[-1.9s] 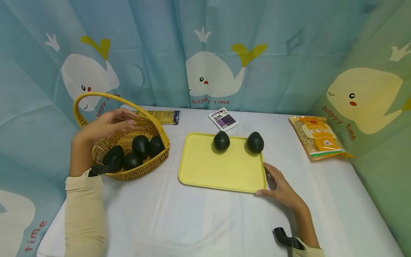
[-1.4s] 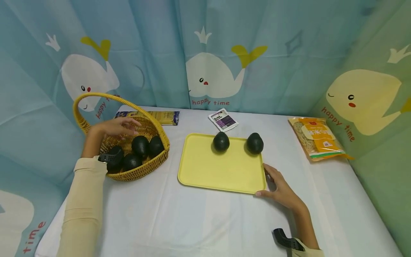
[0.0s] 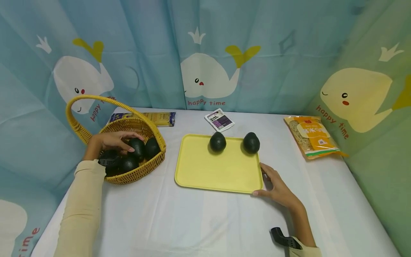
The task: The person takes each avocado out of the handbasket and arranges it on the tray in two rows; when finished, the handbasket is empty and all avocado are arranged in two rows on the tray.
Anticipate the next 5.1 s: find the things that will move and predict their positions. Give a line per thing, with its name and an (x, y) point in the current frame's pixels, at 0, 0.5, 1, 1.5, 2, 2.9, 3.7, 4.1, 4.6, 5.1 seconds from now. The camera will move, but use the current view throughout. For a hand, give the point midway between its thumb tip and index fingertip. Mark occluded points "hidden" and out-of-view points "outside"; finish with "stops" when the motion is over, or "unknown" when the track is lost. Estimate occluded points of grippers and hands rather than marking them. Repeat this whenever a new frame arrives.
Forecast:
dark green avocado: (136, 148) (135, 148) (133, 147) (133, 145) (132, 141) (130, 141) (124, 135) (122, 134) (123, 139) (132, 154)
left hand: (147, 146) (146, 146) (145, 145) (143, 138) (143, 132) (146, 139) (141, 132) (137, 134) (135, 139) (142, 156)

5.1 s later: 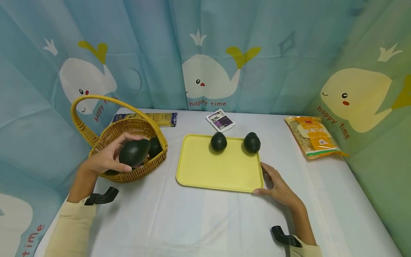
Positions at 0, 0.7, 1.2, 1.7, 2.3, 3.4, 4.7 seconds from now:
dark green avocado: (134, 153) (164, 156) (184, 152) (189, 145) (191, 143) (191, 140) (192, 140)
left hand: (144, 154) (176, 158) (198, 153) (204, 144) (205, 142) (205, 138) (207, 138)

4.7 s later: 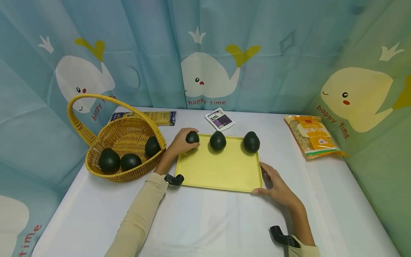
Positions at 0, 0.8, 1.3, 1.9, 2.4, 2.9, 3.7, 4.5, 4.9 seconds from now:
left hand: (207, 138) (205, 136) (204, 136) (206, 134) (236, 134) (264, 140) (265, 144) stops

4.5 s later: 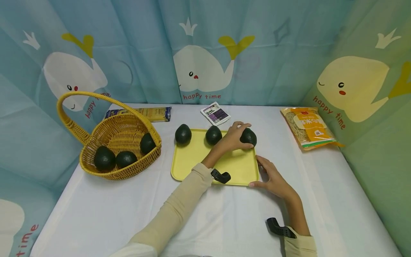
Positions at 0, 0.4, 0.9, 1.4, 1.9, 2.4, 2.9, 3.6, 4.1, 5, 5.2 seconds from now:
left hand: (260, 135) (260, 137) (234, 156) (175, 152) (147, 134) (153, 134) (154, 137) (157, 141) stops

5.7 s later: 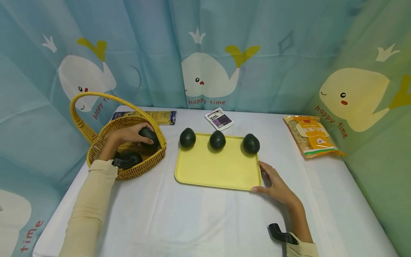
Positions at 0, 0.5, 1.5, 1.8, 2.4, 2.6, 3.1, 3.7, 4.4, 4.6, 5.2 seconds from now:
dark green avocado: (148, 138) (142, 135) (142, 146) (149, 153) (171, 167) (180, 169) (204, 172) (223, 168) (241, 167) (246, 169) (248, 170)
left hand: (161, 137) (154, 130) (152, 138) (161, 145) (185, 166) (194, 168) (217, 171) (235, 167) (251, 164) (256, 168) (259, 168)

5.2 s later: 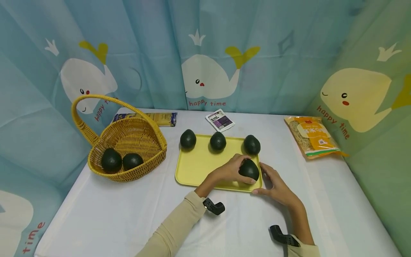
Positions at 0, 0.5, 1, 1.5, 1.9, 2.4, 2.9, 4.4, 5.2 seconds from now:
left hand: (260, 169) (263, 170) (265, 170) (264, 170) (263, 170) (261, 169) (256, 170) (181, 161) (150, 148)

